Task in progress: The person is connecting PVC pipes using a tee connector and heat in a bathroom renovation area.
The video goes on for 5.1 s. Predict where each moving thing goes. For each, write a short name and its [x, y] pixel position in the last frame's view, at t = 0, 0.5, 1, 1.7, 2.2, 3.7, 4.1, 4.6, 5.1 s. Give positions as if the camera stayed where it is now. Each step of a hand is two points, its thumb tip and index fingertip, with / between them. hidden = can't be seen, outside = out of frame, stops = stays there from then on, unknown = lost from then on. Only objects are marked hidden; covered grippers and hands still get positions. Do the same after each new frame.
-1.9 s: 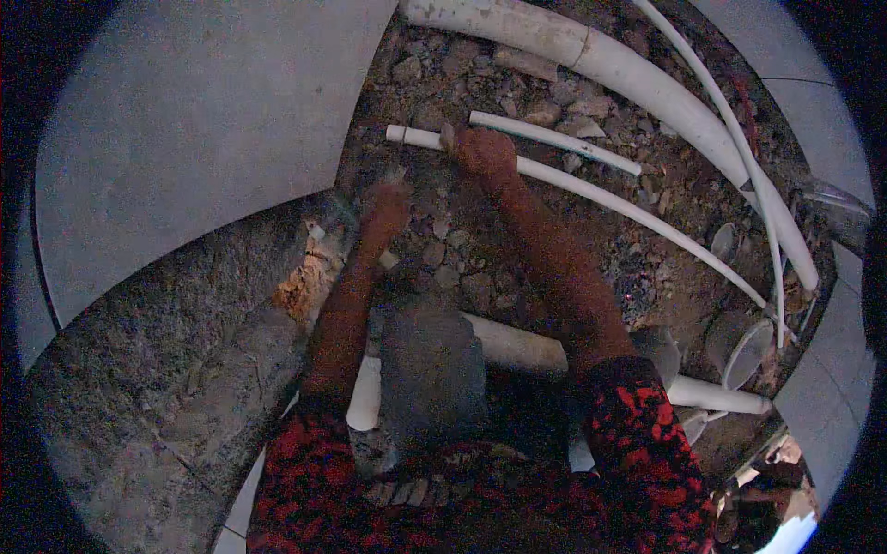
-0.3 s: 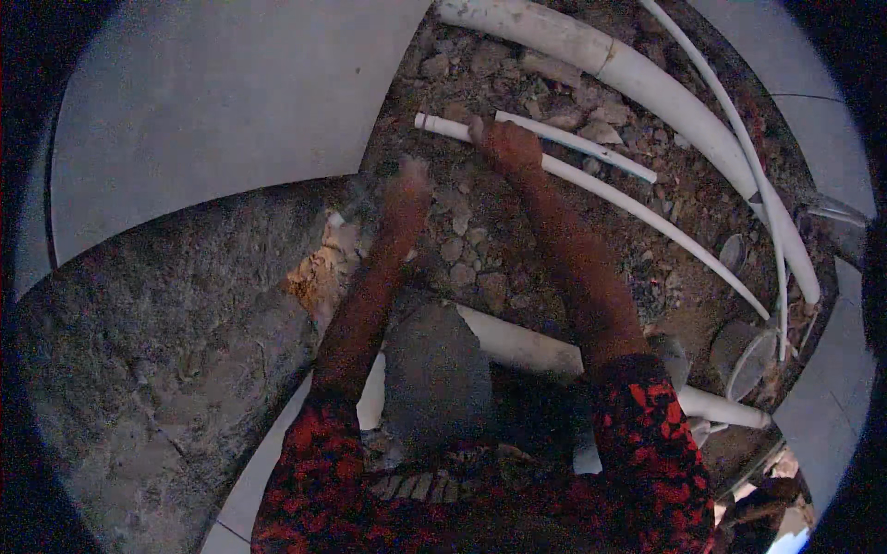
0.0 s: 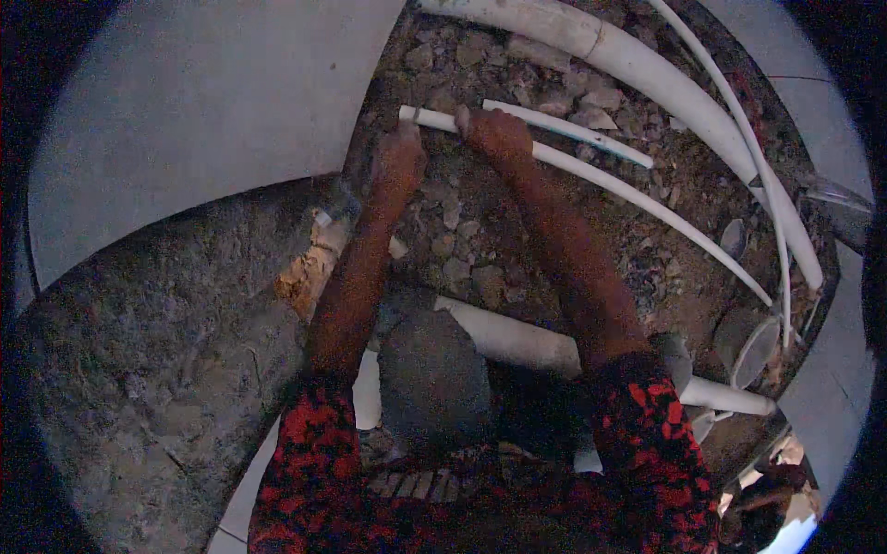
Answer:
thin hacksaw blade: [416, 116] [420, 119] [393, 123] [423, 116] [415, 129] [412, 117] [421, 115] [414, 116] [414, 133]
left hand: [414, 141]/[405, 133] [419, 145]/[413, 140] [413, 153]/[404, 143] [414, 153]/[407, 142] [415, 164]/[408, 155] [416, 139]/[407, 136] [416, 134]/[407, 126] [412, 134]/[406, 132] [417, 149]/[409, 152]
right hand: [474, 127]/[467, 111] [468, 126]/[485, 126] [466, 129]/[473, 122] [464, 129]/[465, 114] [479, 127]/[492, 124] [470, 127]/[472, 121] [472, 128]/[479, 119] stops

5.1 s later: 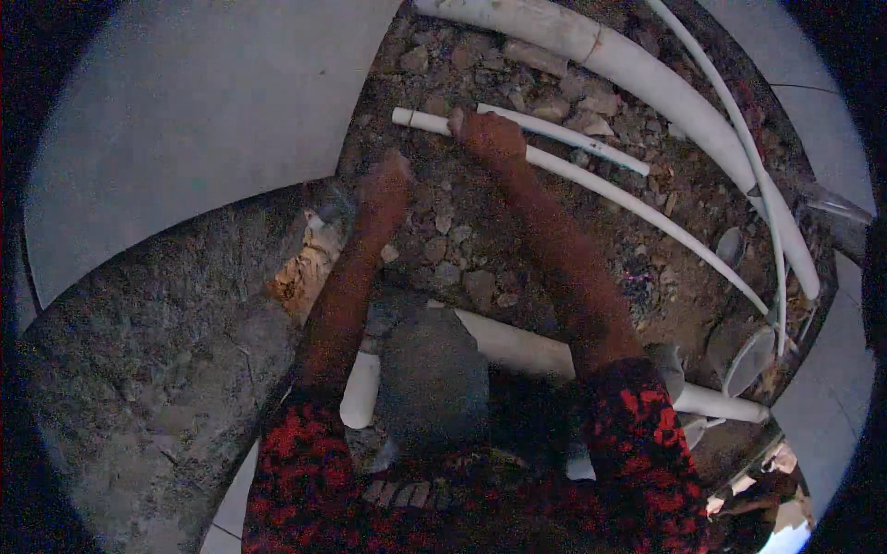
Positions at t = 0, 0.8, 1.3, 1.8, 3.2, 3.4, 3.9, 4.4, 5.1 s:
long thin white PVC pipe: [614, 194] [615, 190] [611, 194] [608, 191] [595, 180] [602, 185] [610, 190] [622, 197] [609, 184]
thin hacksaw blade: [406, 134] [403, 121] [405, 117] [403, 132] [378, 144] [390, 122] [404, 120] [428, 111] [398, 124]
left hand: [409, 151]/[400, 154] [402, 150]/[395, 141] [401, 151]/[399, 143] [404, 156]/[400, 156] [403, 169]/[396, 152] [408, 159]/[405, 148] [399, 143]/[395, 137] [408, 146]/[404, 144] [397, 174]/[397, 158]
right hand: [464, 127]/[473, 119] [455, 129]/[464, 119] [458, 127]/[465, 116] [458, 128]/[460, 116] [463, 128]/[466, 116] [459, 128]/[465, 113] [458, 129]/[465, 119] [471, 125]/[476, 113] [455, 123]/[457, 110]

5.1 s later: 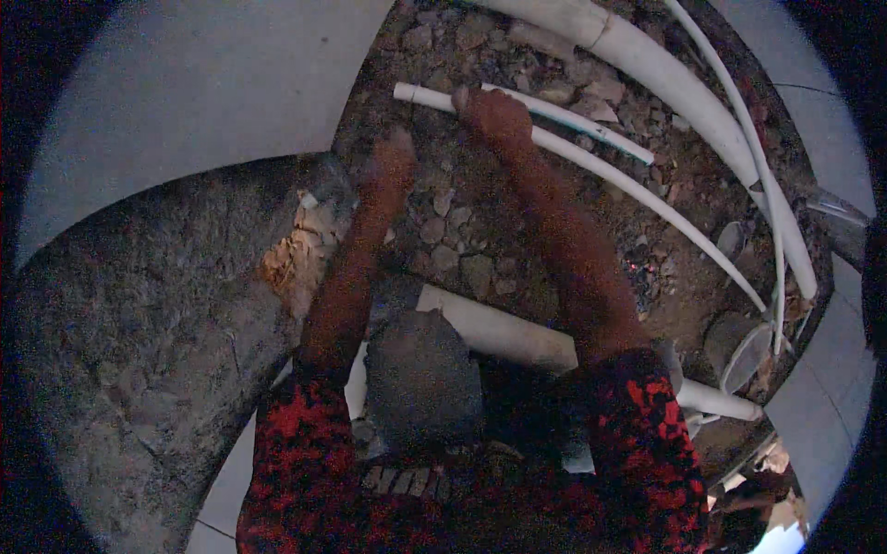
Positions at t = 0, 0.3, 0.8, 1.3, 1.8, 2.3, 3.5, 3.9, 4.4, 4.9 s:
long thin white PVC pipe: [619, 179] [621, 182] [612, 182] [630, 192] [625, 187] [624, 186] [611, 183] [616, 180] [635, 193] [616, 183]
thin hacksaw blade: [410, 108] [413, 98] [409, 100] [440, 113] [430, 94] [425, 104] [419, 103] [410, 94] [446, 100] [410, 118]
left hand: [406, 158]/[407, 142] [417, 133]/[416, 119] [427, 126]/[427, 124] [430, 149]/[431, 135] [430, 127]/[426, 113] [421, 129]/[418, 122] [425, 128]/[424, 124] [412, 123]/[409, 121] [440, 129]/[436, 120] [405, 156]/[400, 140]
right hand: [469, 109]/[471, 97] [477, 110]/[475, 93] [484, 116]/[494, 109] [490, 110]/[492, 98] [484, 114]/[488, 104] [475, 111]/[484, 103] [482, 110]/[488, 103] [463, 107]/[470, 98] [506, 115]/[508, 107] [468, 107]/[470, 98]

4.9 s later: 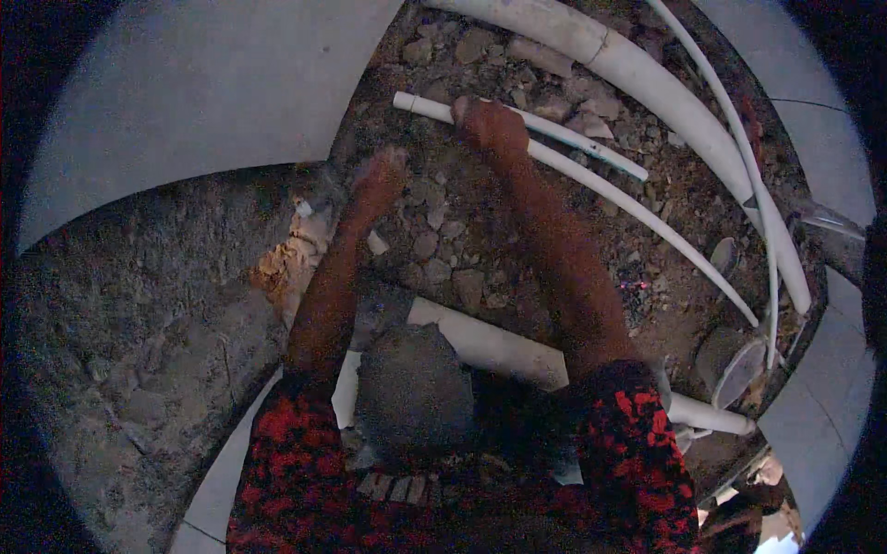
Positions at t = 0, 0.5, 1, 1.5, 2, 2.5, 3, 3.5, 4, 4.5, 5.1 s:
long thin white PVC pipe: [611, 194] [628, 203] [618, 197] [623, 199] [612, 194] [615, 199] [620, 193] [623, 199] [597, 192] [618, 192] [612, 192]
thin hacksaw blade: [406, 125] [435, 125] [419, 103] [430, 103] [414, 107] [415, 120] [417, 100] [427, 115] [399, 130] [417, 97] [412, 108]
left hand: [400, 164]/[395, 147] [429, 161]/[422, 144] [424, 128]/[412, 117] [426, 126]/[425, 123] [403, 140]/[398, 132] [403, 146]/[396, 141] [414, 127]/[410, 116] [419, 148]/[410, 138] [396, 161]/[392, 141] [417, 128]/[408, 110] [405, 146]/[402, 141]
right hand: [465, 115]/[466, 106] [489, 119]/[499, 115] [471, 118]/[482, 114] [483, 116]/[490, 106] [466, 119]/[476, 114] [474, 121]/[478, 112] [472, 113]/[479, 106] [493, 121]/[498, 118] [450, 127]/[458, 121] [467, 112]/[480, 113] [468, 114]/[474, 108]

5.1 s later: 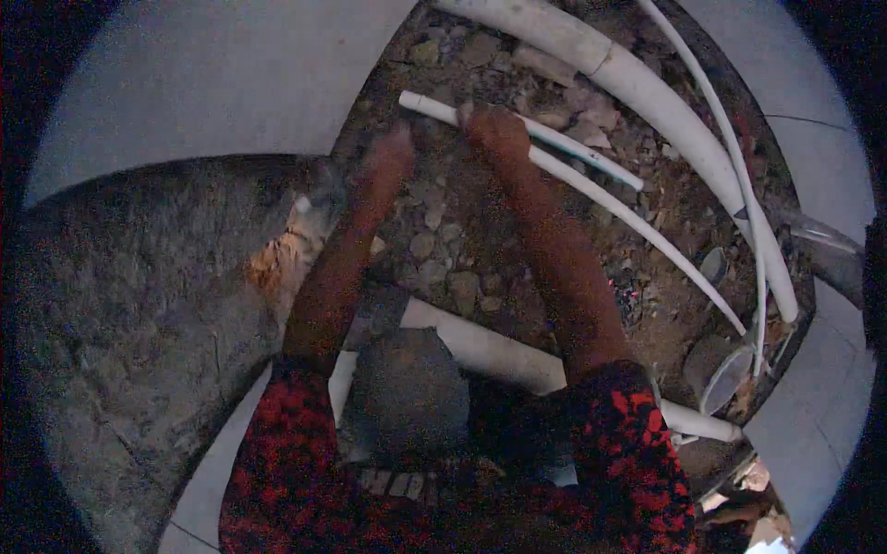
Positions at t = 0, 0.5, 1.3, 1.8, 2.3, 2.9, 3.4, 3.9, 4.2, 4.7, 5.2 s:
long thin white PVC pipe: [607, 201] [614, 204] [624, 204] [615, 207] [613, 199] [614, 204] [614, 200] [620, 207] [605, 189] [603, 197] [627, 209]
thin hacksaw blade: [414, 111] [418, 124] [438, 97] [426, 118] [422, 95] [430, 102] [415, 119] [439, 100] [394, 86] [396, 118] [443, 110]
left hand: [405, 148]/[402, 143] [408, 158]/[402, 148] [435, 129]/[429, 121] [415, 152]/[408, 147] [421, 124]/[419, 111] [427, 131]/[422, 121] [410, 154]/[406, 141] [432, 128]/[430, 117] [389, 132]/[391, 117] [396, 155]/[390, 142] [434, 144]/[429, 131]
right hand: [472, 119]/[478, 113] [480, 112]/[490, 111] [490, 109]/[504, 114] [478, 120]/[488, 114] [473, 117]/[473, 104] [478, 121]/[488, 124] [478, 117]/[487, 116] [495, 125]/[504, 120] [454, 103]/[465, 97] [462, 117]/[467, 111] [497, 123]/[502, 115]

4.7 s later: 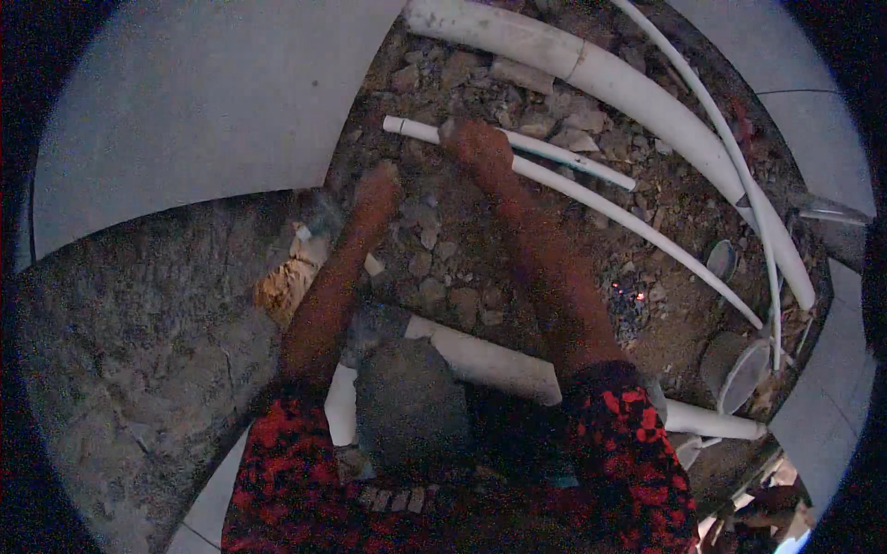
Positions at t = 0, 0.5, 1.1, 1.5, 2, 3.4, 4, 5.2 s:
long thin white PVC pipe: [599, 204] [623, 213] [621, 210] [622, 210] [604, 206] [619, 188] [632, 200] [640, 207]
thin hacksaw blade: [396, 143] [441, 131] [428, 115] [443, 106] [440, 249] [387, 316] [402, 309] [389, 316]
small white PVC pipe offcut: hidden [429, 120] [431, 172] [432, 213] [435, 272] [433, 321] stops
left hand: [400, 178]/[394, 166] [435, 165]/[430, 153] [434, 128]/[427, 105] [444, 136]/[428, 114] [449, 253]/[437, 230] [401, 346]/[410, 337] [412, 338]/[425, 332] [400, 342]/[414, 336]
right hand: [455, 138]/[459, 132] [488, 140]/[493, 132] [474, 134]/[491, 131] [479, 132]/[498, 136] [448, 138]/[448, 102] [455, 95]/[442, 83] [450, 104]/[460, 85] [436, 94]/[429, 69]

